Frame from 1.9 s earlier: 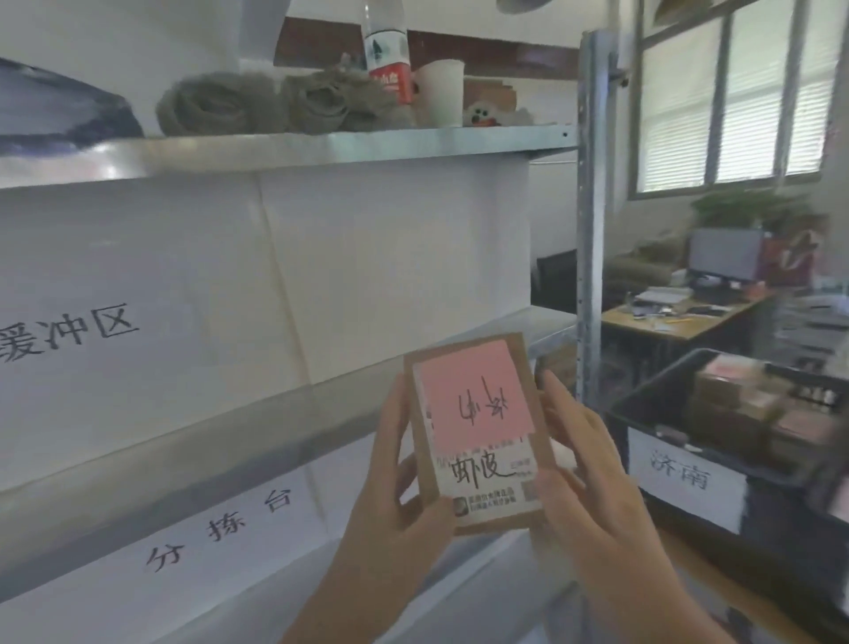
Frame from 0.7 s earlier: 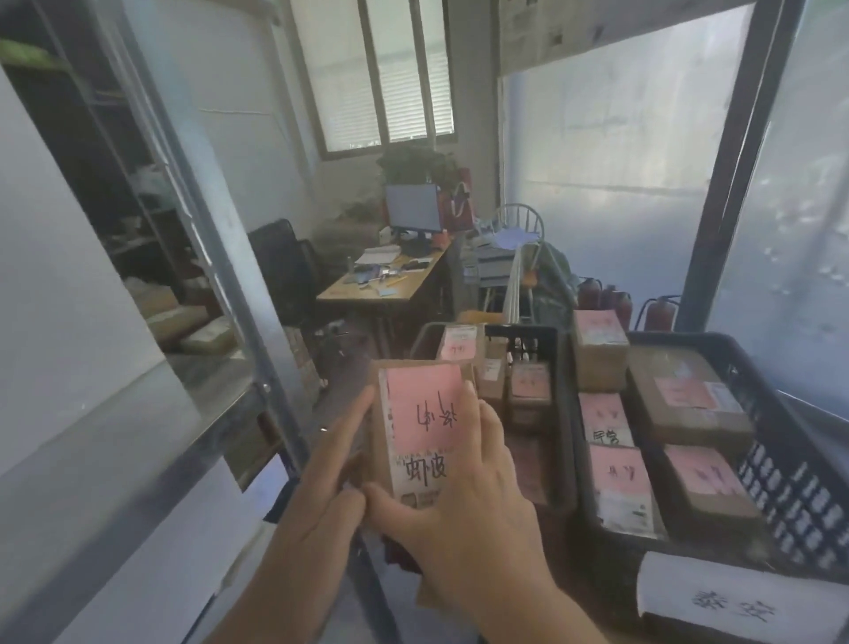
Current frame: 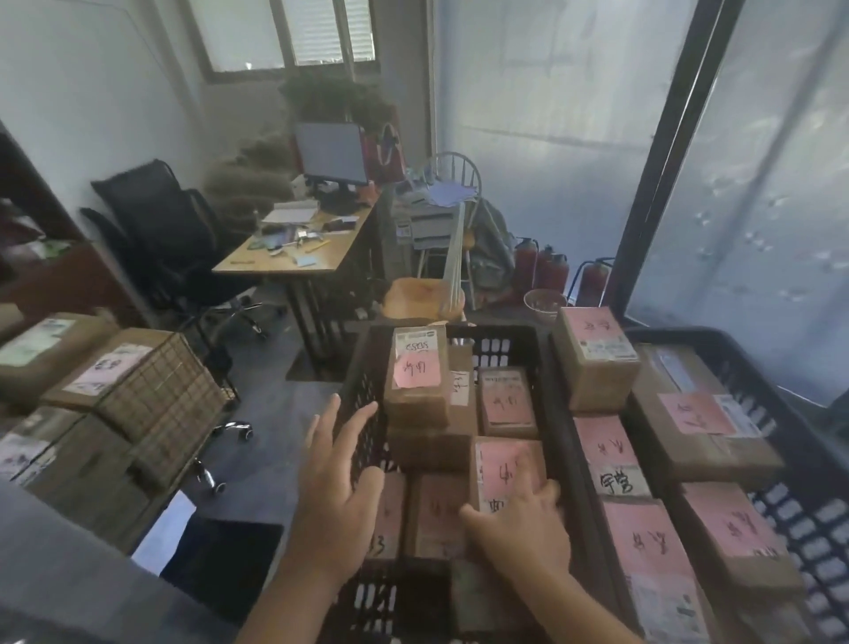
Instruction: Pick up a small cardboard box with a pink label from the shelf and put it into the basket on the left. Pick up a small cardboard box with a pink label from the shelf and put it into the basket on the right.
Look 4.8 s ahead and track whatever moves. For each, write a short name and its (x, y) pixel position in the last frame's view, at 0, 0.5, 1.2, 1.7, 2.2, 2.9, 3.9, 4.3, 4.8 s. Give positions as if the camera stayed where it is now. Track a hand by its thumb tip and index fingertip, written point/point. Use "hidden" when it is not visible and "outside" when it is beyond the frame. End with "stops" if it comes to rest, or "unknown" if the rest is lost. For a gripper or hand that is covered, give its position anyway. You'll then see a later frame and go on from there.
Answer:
left hand: (372, 464)/(378, 402) (389, 461)/(399, 411) (391, 447)/(397, 402) (400, 456)/(387, 394) outside/(151, 557) unknown
right hand: (461, 501)/(532, 442) (456, 494)/(521, 452) (480, 524)/(480, 498) (443, 498)/(458, 423) (366, 601)/(302, 402) unknown

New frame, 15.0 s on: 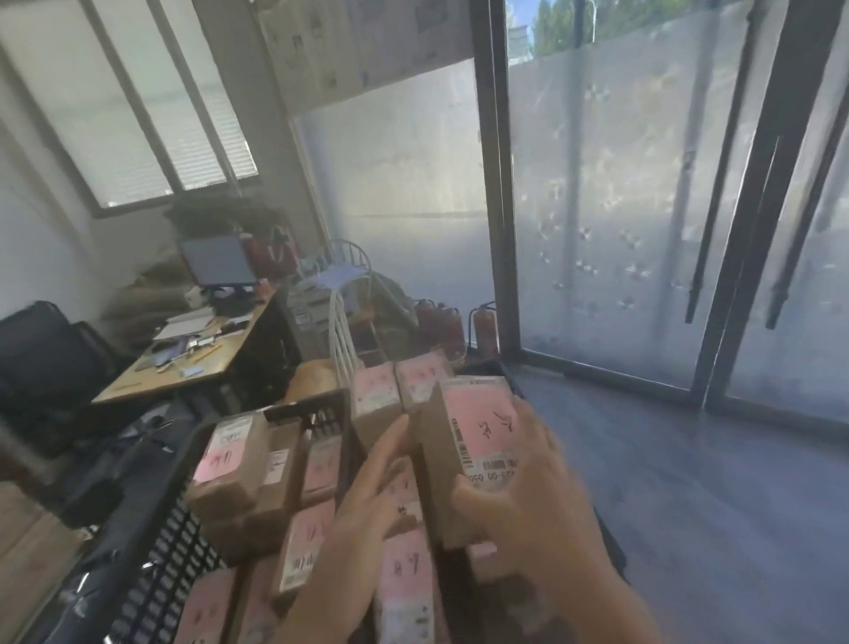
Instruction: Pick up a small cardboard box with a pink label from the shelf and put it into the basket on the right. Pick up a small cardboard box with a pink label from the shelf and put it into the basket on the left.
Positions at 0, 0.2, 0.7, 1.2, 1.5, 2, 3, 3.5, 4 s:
taped oblong cardboard box with pink label: (478, 451) (522, 372) (475, 365) stops
left hand: (409, 475)/(415, 420) (390, 405)/(385, 354) (365, 391)/(349, 362) (372, 376)/(349, 344) (349, 369)/(311, 325) outside unknown
right hand: (455, 481)/(513, 388) (496, 393)/(535, 342) (455, 370)/(475, 346) (446, 360)/(468, 320) (409, 350)/(417, 293) outside/(84, 460) unknown

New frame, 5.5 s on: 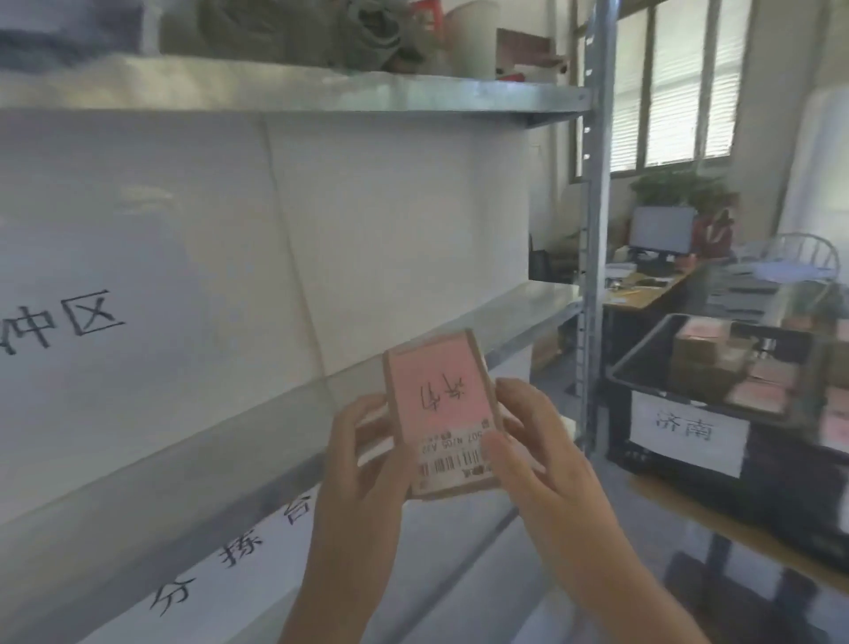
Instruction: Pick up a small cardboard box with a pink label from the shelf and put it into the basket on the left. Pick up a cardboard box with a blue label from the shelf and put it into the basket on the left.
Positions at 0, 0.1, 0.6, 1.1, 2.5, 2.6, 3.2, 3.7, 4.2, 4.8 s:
small flat cardboard box with pink label: (444, 414) (504, 409) (669, 347) (756, 333) (772, 343) stops
left hand: (407, 437)/(408, 406) (479, 424)/(463, 369) (654, 363)/(635, 307) (707, 338)/(729, 303) (696, 325)/(683, 311) (697, 316)/(683, 302) (747, 288)/(725, 267) (716, 327)/(668, 296) outside unknown
right hand: (489, 434)/(484, 389) (542, 433)/(557, 369) (695, 369)/(717, 306) (723, 340)/(815, 296) (743, 335)/(794, 328) (741, 326)/(792, 320) (790, 279)/(813, 249) (743, 313)/(723, 265) (437, 601)/(419, 436) unknown

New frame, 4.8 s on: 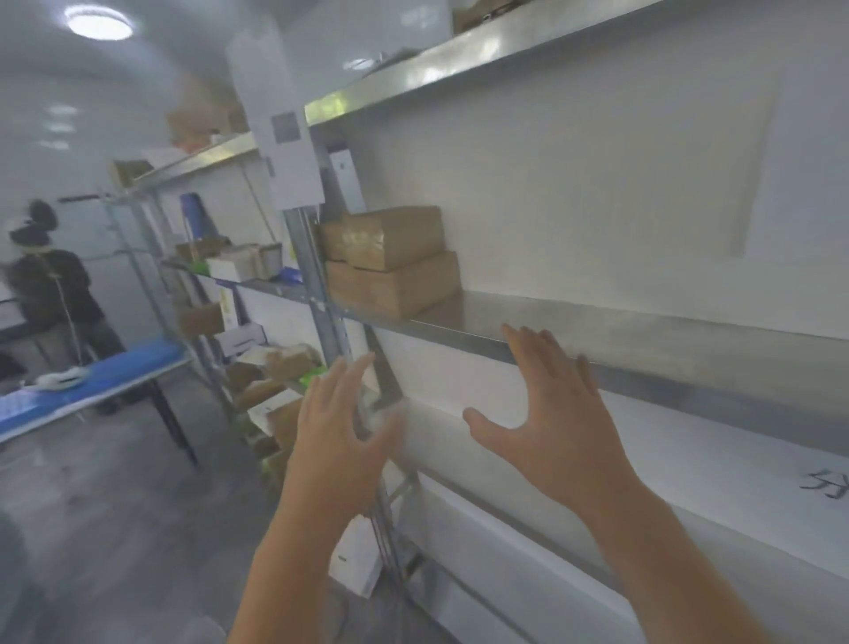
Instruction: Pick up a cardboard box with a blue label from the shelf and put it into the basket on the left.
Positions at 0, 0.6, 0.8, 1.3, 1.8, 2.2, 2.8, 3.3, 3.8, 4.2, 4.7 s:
cardboard box with blue label: (391, 236) (391, 236) (388, 235) (403, 237) (576, 244) outside hidden hidden hidden hidden hidden
left hand: (398, 409)/(374, 348) (357, 282)/(343, 250) (353, 242)/(347, 219) (355, 200)/(366, 214) (528, 261)/(528, 209) outside unknown
right hand: (468, 406)/(507, 321) (370, 285)/(408, 243) (371, 245)/(411, 223) (393, 198)/(395, 212) (590, 271)/(611, 207) outside unknown

